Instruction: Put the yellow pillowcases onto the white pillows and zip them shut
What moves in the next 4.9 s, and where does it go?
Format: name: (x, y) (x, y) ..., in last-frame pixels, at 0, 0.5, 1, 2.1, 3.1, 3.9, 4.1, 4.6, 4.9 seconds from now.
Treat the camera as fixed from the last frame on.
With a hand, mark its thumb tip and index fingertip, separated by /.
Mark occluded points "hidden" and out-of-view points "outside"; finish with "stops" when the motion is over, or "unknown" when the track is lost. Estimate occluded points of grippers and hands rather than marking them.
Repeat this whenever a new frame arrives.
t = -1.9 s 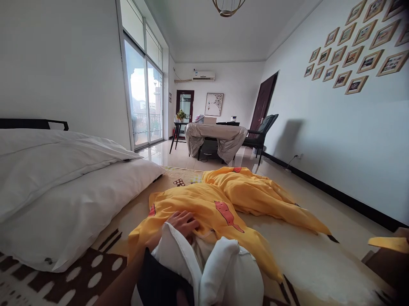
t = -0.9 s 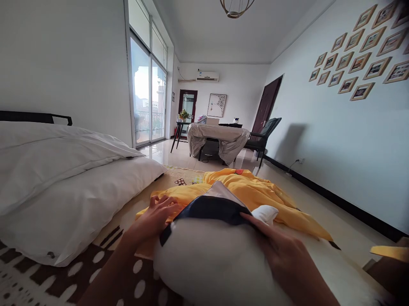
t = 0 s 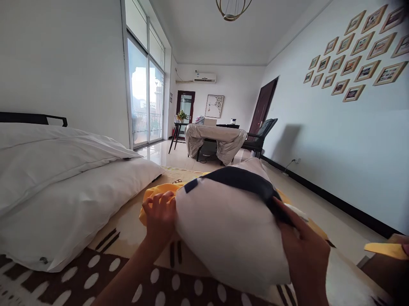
white pillow with navy patch: (231, 225) (199, 236) (190, 251) (188, 263) (194, 251) (206, 240) (214, 236) (220, 233) (202, 237)
yellow rabbit-print pillowcase: (163, 194) (177, 194) (189, 195) (187, 201) (189, 192) (194, 183) (199, 180) (206, 177) (200, 179)
right hand: (283, 221)/(280, 201) (236, 260)/(225, 223) (214, 276)/(188, 240) (203, 246)/(186, 235) (227, 223)/(212, 210) (243, 213)/(234, 202) (250, 212)/(243, 202) (256, 211)/(249, 203) (228, 221)/(218, 206)

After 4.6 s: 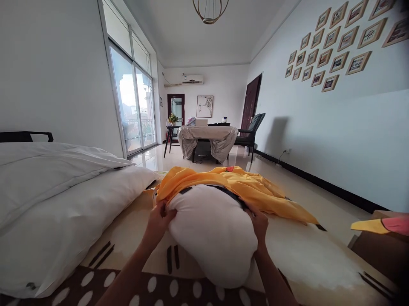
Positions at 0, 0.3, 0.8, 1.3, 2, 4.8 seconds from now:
white pillow with navy patch: (213, 232) (194, 238) (196, 237) (197, 245) (191, 265) (162, 272)
yellow rabbit-print pillowcase: (195, 178) (190, 181) (187, 180) (183, 185) (174, 206) (161, 214)
left hand: (176, 208)/(171, 210) (158, 205)/(157, 207) (160, 209)/(158, 210) (161, 211)/(160, 216) (173, 230)/(180, 239) (170, 223)/(179, 220)
right hand: (246, 206)/(239, 199) (217, 219)/(207, 205) (224, 213)/(216, 200) (208, 240)/(215, 208) (177, 258)/(175, 247) (177, 250)/(167, 233)

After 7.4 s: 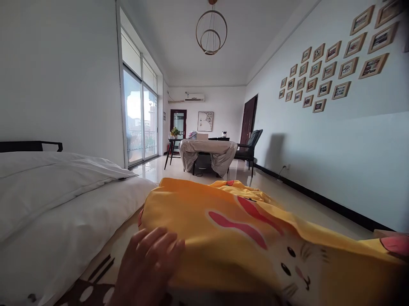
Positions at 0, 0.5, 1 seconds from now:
yellow rabbit-print pillowcase: (240, 238) (237, 235) (237, 217)
left hand: (167, 259)/(184, 247) (171, 226)/(181, 219) (164, 216)/(170, 205)

